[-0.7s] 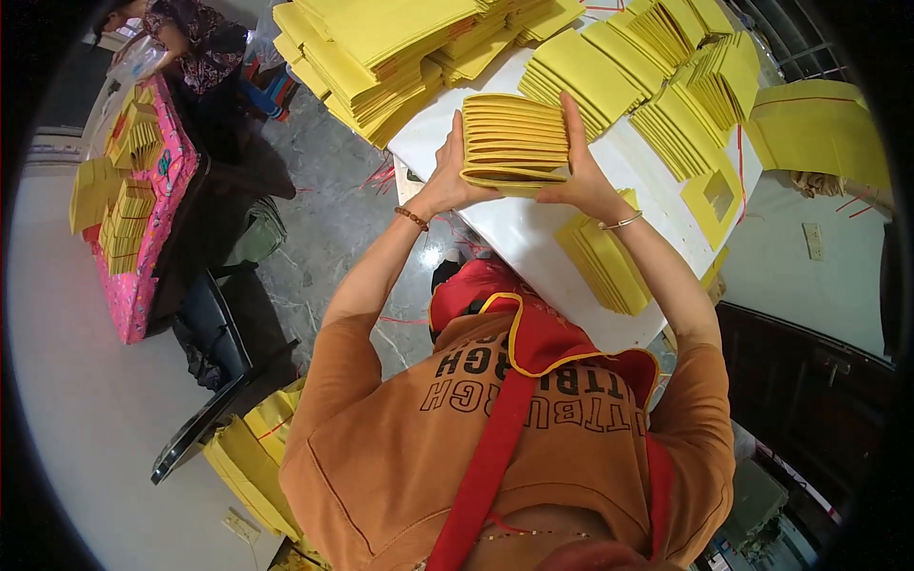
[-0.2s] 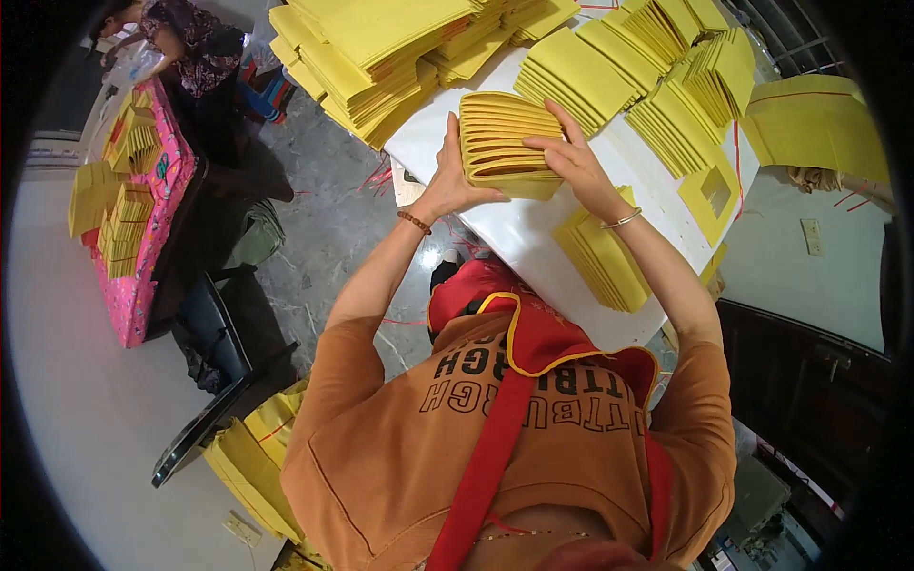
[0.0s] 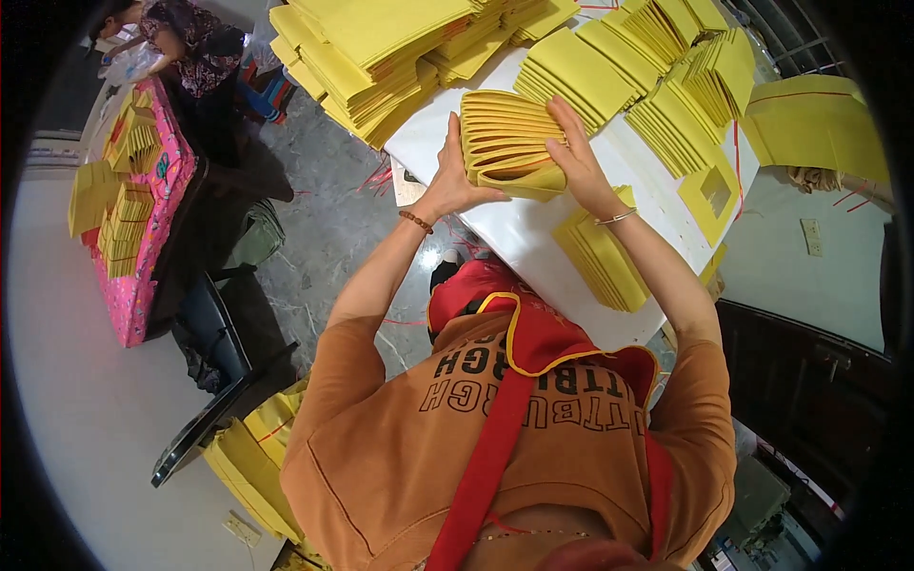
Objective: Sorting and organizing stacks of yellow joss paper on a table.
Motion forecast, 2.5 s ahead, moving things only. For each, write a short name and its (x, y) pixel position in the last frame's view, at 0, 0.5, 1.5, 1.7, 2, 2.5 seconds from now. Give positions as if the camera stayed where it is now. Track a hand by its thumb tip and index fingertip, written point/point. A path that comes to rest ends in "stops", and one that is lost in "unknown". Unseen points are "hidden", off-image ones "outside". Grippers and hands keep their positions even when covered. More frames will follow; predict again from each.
bundle of folded yellow joss paper: (513, 144) (509, 136) (531, 133) (600, 129) (669, 182) (707, 256)
left hand: (506, 197)/(448, 117) (495, 177)/(451, 107) (520, 179)/(477, 120) (562, 191)/(520, 81) (625, 182)/(632, 139) (688, 240)/(697, 191)
right hand: (549, 143)/(542, 107) (529, 181)/(558, 97) (540, 163)/(543, 106) (626, 153)/(596, 112) (691, 189)/(655, 144) unknown

